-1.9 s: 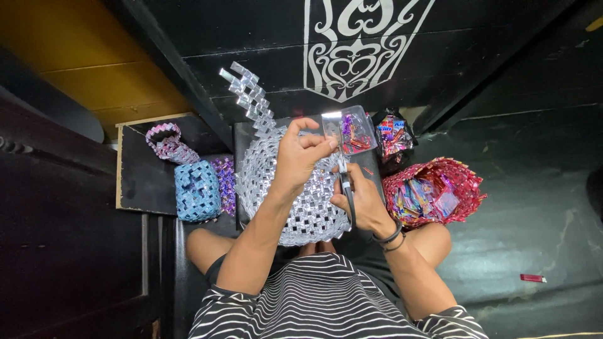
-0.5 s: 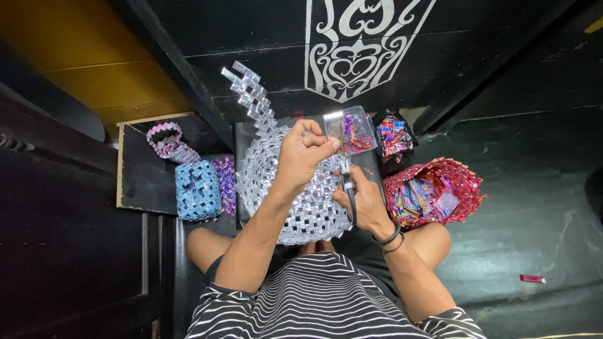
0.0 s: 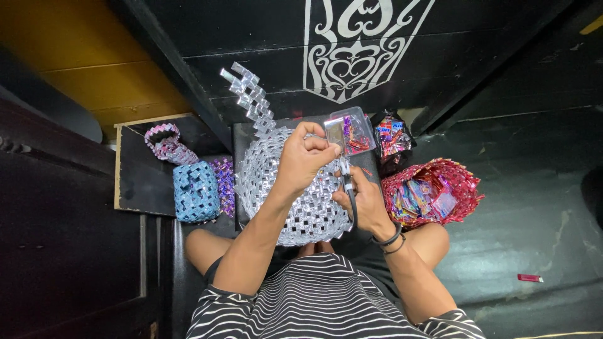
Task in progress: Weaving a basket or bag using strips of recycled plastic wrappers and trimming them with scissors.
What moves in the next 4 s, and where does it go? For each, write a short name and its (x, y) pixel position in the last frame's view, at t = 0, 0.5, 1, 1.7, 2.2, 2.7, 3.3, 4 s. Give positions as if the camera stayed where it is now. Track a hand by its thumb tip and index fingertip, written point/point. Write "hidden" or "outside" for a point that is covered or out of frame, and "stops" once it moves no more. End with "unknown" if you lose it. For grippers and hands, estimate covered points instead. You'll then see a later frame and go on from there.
black-handled scissors: (348, 186) (347, 186) (347, 186) (349, 186) (335, 190) (383, 174) hidden hidden
small silver wrapper piece: (334, 134) (333, 138) (333, 138) (335, 143) (319, 152) (308, 154) (310, 153) (316, 145)
left hand: (339, 151)/(324, 134) (337, 128)/(328, 115) (335, 130)/(323, 116) (338, 134)/(323, 123) (321, 146)/(307, 139) (305, 145)/(301, 138) (304, 145)/(303, 137) (312, 150)/(308, 135)
right hand: (330, 194)/(339, 176) (330, 196)/(338, 179) (330, 197)/(338, 178) (331, 198)/(339, 179) (322, 202)/(328, 187) (377, 186)/(389, 169) (357, 198)/(360, 192) (319, 151)/(322, 148)

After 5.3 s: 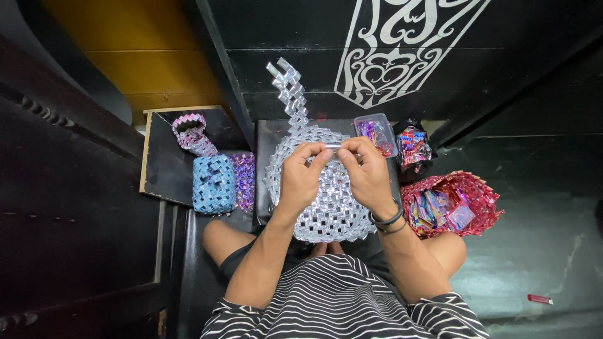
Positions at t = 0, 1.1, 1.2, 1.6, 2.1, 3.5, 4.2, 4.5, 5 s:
small silver wrapper piece: (333, 149) (345, 152) stops
left hand: (330, 152)/(331, 151) (345, 166)/(340, 147) (347, 168)/(341, 147) (342, 163)/(339, 156) (341, 160)/(340, 158) (343, 164)/(344, 165) (348, 168)/(344, 159) (345, 161)/(341, 157) (346, 160)/(343, 160)
right hand: (341, 150)/(338, 152) (349, 158)/(346, 162) stops

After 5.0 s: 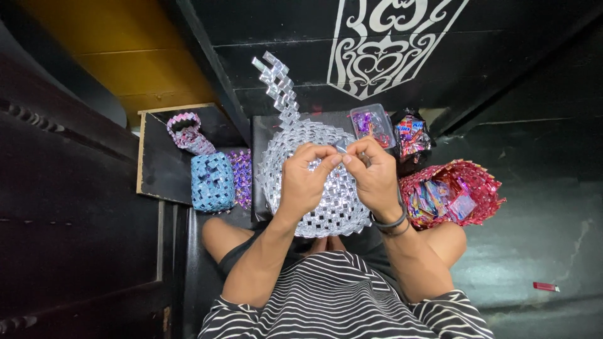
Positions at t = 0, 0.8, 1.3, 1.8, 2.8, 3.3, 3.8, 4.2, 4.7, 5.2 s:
left hand: (341, 157)/(339, 157) (335, 166)/(335, 158) (339, 159)/(337, 155) (344, 158)/(343, 157) (350, 158)/(345, 153) (348, 155)/(346, 154) (350, 158)/(347, 157) (352, 166)/(348, 161) (346, 155)/(343, 149) (341, 154)/(342, 152)

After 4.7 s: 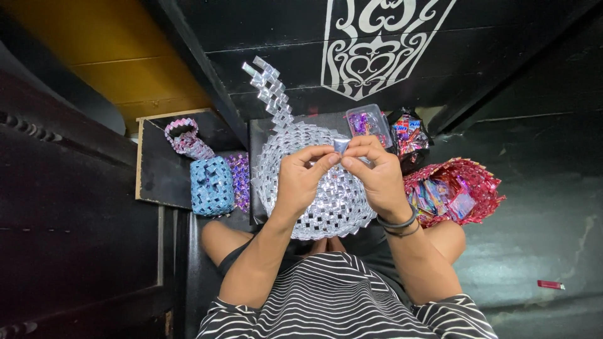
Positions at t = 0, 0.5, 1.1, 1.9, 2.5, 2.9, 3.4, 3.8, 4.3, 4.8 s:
left hand: (341, 156)/(338, 151) (336, 155)/(337, 154) (335, 152)/(336, 153) (337, 152)/(336, 150) (344, 156)/(340, 155) (347, 159)/(342, 158) (348, 164)/(343, 161) (349, 162)/(344, 160) (352, 167)/(346, 162) (346, 161)/(346, 161)
right hand: (342, 160)/(344, 157) (345, 156)/(344, 153) (347, 154)/(345, 155) (344, 153)/(342, 153) (345, 156)/(344, 161) (347, 158)/(342, 163) (346, 165)/(350, 168) (348, 161)/(346, 166) (347, 166)/(352, 169) (347, 163)/(349, 164)

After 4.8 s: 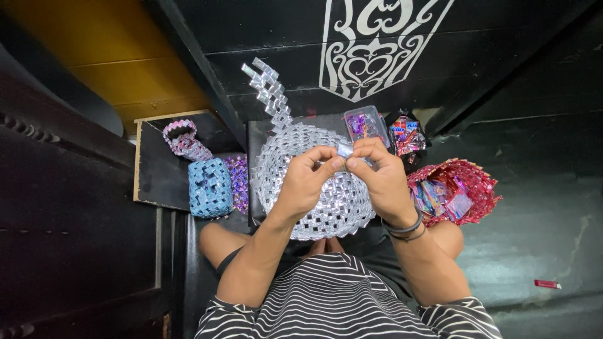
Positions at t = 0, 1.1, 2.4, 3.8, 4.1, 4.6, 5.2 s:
small silver wrapper piece: (345, 151) (347, 148) (349, 163) (343, 162) (342, 165) (338, 151) (333, 148)
left hand: (345, 160)/(345, 161) (345, 161)/(340, 157) (343, 180)/(343, 147) (337, 166)/(337, 164) (335, 167)/(330, 168) (336, 157)/(330, 152) (336, 151)/(329, 146)
right hand: (346, 163)/(347, 163) (348, 162)/(349, 161) (358, 175)/(356, 176) (347, 165)/(353, 164) (350, 167)/(357, 163) (346, 157)/(345, 148) (348, 152)/(352, 152)

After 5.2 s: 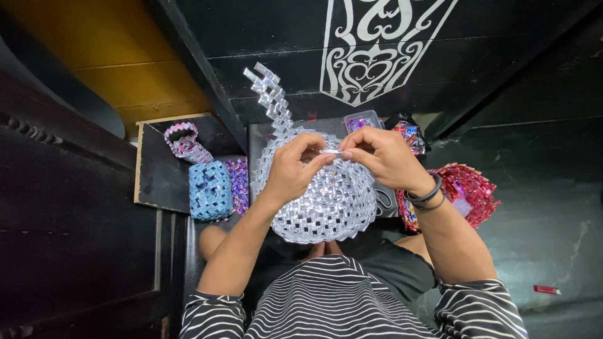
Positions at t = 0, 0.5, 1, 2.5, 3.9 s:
right hand: (345, 155)/(349, 155) (342, 161)/(350, 150) (342, 150)/(346, 151) (333, 153)/(337, 145) (338, 161)/(345, 151)

